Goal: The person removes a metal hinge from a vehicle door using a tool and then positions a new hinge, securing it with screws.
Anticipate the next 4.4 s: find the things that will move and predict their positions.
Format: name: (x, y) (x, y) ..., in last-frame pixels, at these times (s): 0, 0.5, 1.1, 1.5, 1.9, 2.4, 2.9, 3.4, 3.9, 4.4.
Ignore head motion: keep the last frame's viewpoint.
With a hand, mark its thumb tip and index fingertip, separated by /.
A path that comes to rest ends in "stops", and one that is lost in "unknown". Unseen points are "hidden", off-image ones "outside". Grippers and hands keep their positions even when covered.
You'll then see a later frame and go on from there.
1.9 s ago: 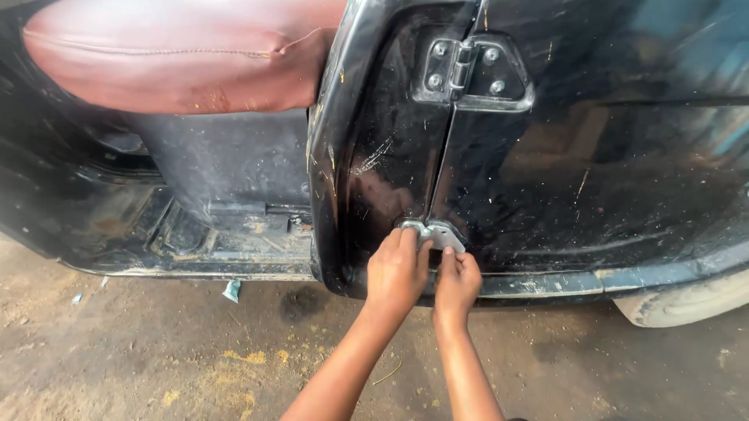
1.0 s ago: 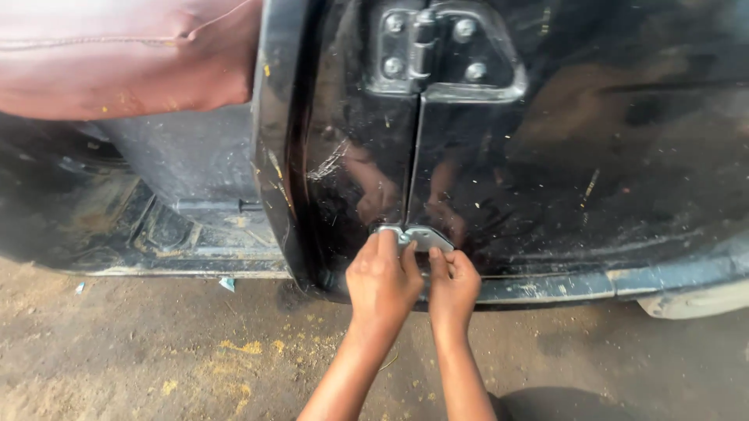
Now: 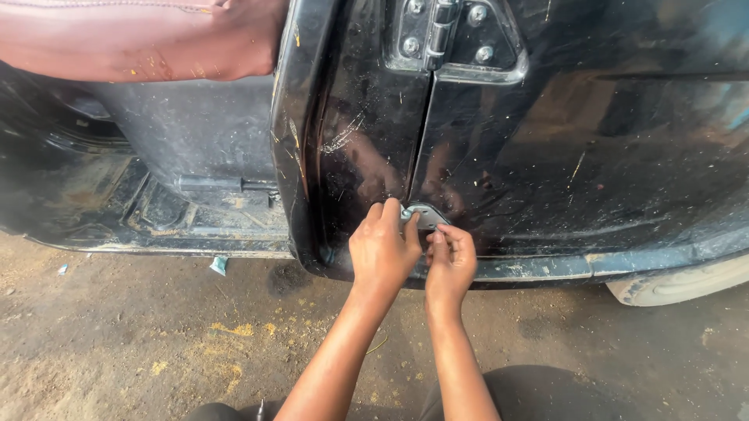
small silver metal hinge: (413, 218) (412, 217) (410, 217) (408, 213) (409, 215) (407, 214) (406, 218) (388, 214) (404, 215) (402, 214)
small metal screw: (434, 230) (433, 231) (430, 230) (429, 228) (427, 227) (421, 238) (414, 250) (407, 262) (430, 231) (420, 213)
left hand: (415, 216)/(397, 221) (415, 217)/(397, 221) (413, 217)/(396, 221) (412, 216)/(395, 220) (412, 218)/(396, 220) (412, 216)/(394, 219) (414, 223)/(391, 221) (397, 251)/(401, 255) (389, 216)/(374, 231) (312, 147)/(246, 107)
right hand: (435, 234)/(436, 227) (430, 229)/(433, 231) (432, 232)/(436, 229) (424, 232)/(432, 226) (421, 231)/(429, 226) (420, 230)/(430, 226) (413, 226)/(421, 237) (405, 265)/(410, 257) (420, 232)/(428, 230) (413, 211)/(422, 218)

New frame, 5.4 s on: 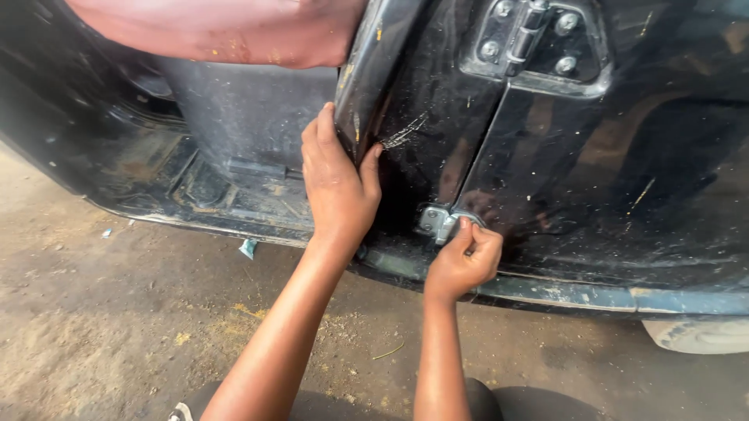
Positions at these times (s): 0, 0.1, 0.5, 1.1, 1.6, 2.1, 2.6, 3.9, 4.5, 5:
silver impact screwdriver: hidden hidden hidden hidden hidden hidden hidden (353, 379) (476, 306) (476, 300)
left hand: (374, 148)/(321, 103) (373, 149)/(321, 103) (373, 149)/(322, 103) (373, 147)/(321, 101) (392, 171)/(335, 122) (392, 235)/(385, 187) (306, 341)/(301, 330) (319, 349)/(328, 346) (481, 272)/(468, 259) (482, 272)/(472, 262)
right hand: (464, 219)/(467, 232) (464, 220)/(467, 231) (467, 225)/(472, 231) (463, 221)/(476, 234) (453, 221)/(472, 226) (451, 230)/(470, 224) (392, 387)/(392, 386) (389, 414)/(410, 384) (467, 328)/(488, 285) (464, 322)/(488, 282)

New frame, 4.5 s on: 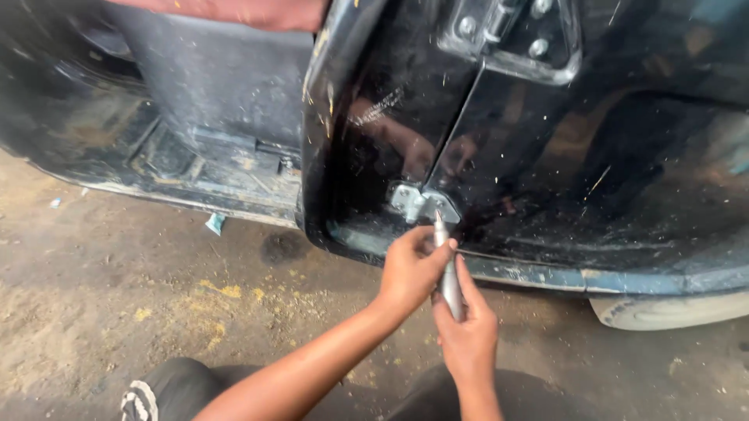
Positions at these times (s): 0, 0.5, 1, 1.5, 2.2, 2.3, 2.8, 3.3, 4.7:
silver impact screwdriver: (448, 271) (449, 268) (452, 267) (457, 253) (455, 270) (456, 269) (454, 258) (457, 262) (453, 265)
left hand: (455, 242)/(443, 232) (457, 243)/(447, 235) (457, 242)/(448, 234) (443, 220)/(458, 231) (454, 236)/(464, 241) (455, 235)/(463, 240) (452, 227)/(462, 240) (454, 224)/(460, 233) (455, 231)/(459, 230)
right hand: (437, 297)/(461, 256) (435, 292)/(461, 255) (439, 293)/(463, 253) (451, 275)/(459, 232) (471, 266)/(461, 262) (476, 265)/(462, 263) (467, 279)/(473, 272) (453, 282)/(472, 278) (476, 278)/(460, 280)

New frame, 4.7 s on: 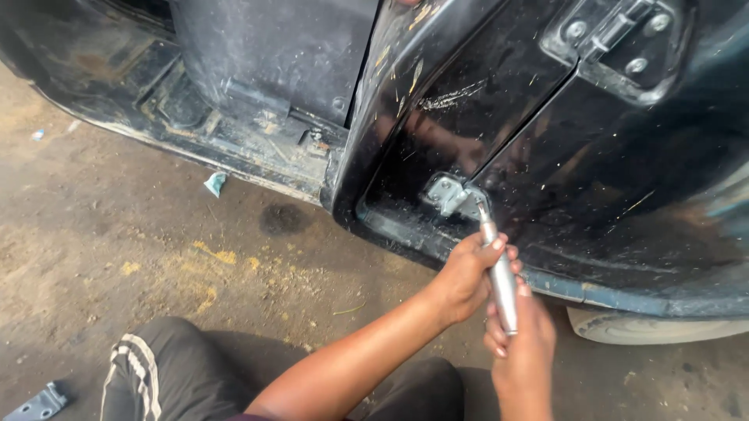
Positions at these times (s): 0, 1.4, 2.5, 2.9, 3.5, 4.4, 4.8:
small metal screw: (479, 201) hidden hidden (490, 208) (503, 201) stops
silver impact screwdriver: (500, 272) (502, 279) (517, 274) (514, 278) (519, 275) (526, 273) (527, 273)
left hand: (506, 238)/(508, 237) (452, 231)/(482, 193) (486, 227)/(478, 222) (503, 237)/(523, 241) (520, 237)/(525, 238) stops
right hand: (525, 289)/(503, 288) (530, 298)/(496, 296) (537, 287)/(525, 288) (535, 293)/(513, 291) (541, 293)/(511, 297) (528, 301)/(553, 294) (537, 308)/(561, 302)

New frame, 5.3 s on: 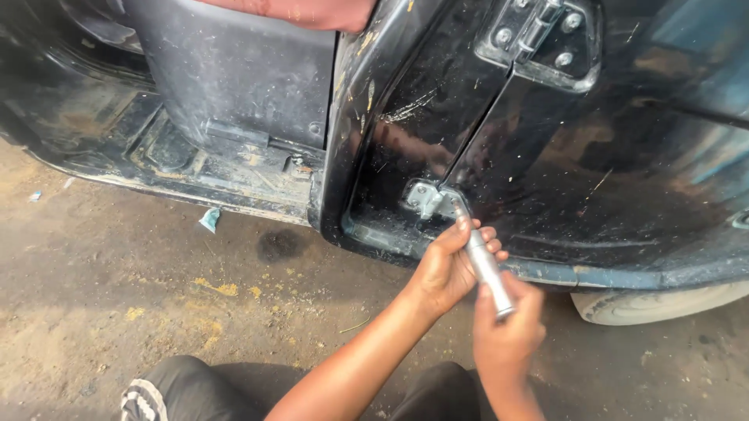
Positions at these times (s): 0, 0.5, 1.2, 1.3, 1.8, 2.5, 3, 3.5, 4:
silver impact screwdriver: (483, 263) (493, 257) (488, 264) (487, 267) (474, 271) (467, 281) (474, 270) (471, 277) (477, 270)
left hand: (468, 223)/(478, 222) (474, 217)/(478, 213) (471, 221)/(489, 222) (470, 221)/(484, 226) (471, 222)/(474, 230) (471, 216)/(470, 232) (480, 230)/(469, 243) (475, 220)/(465, 235) (478, 218)/(471, 232)
right hand: (483, 289)/(505, 275) (499, 279)/(522, 286) (508, 288)/(497, 283) (508, 290)/(491, 287) (477, 294)/(490, 289) (489, 298)/(472, 315) (462, 304)/(495, 290) (475, 303)/(478, 294) (476, 306)/(493, 306)

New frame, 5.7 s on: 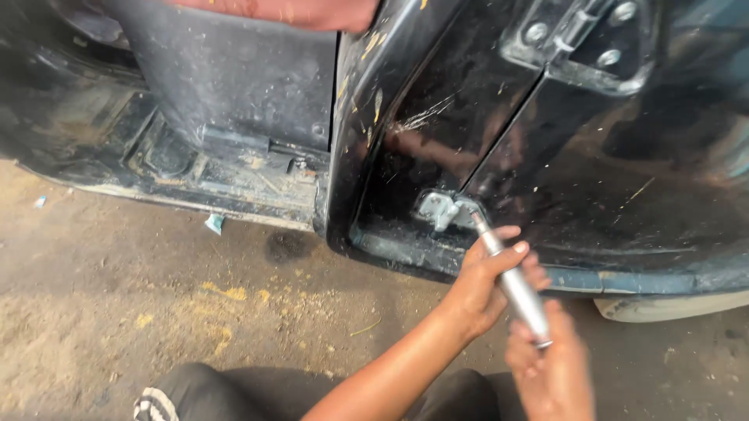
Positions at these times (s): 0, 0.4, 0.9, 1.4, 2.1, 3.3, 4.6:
small metal screw: (473, 212) (471, 213) (475, 215) hidden hidden (488, 224) (488, 224)
silver impact screwdriver: (511, 281) (508, 282) (508, 271) (525, 272) (488, 297) (456, 316) (453, 294)
left hand: (516, 244)/(508, 235) (512, 233)/(504, 229) (519, 236)/(504, 229) (520, 257)/(500, 233) (482, 246)/(485, 247) (476, 283)/(453, 246) (460, 247)/(452, 229)
right hand: (542, 323)/(527, 314) (527, 311)/(534, 304) (534, 300)/(543, 296) (559, 303)/(550, 316) (510, 318)/(483, 322) (431, 354)/(435, 324) (445, 311)/(434, 295)

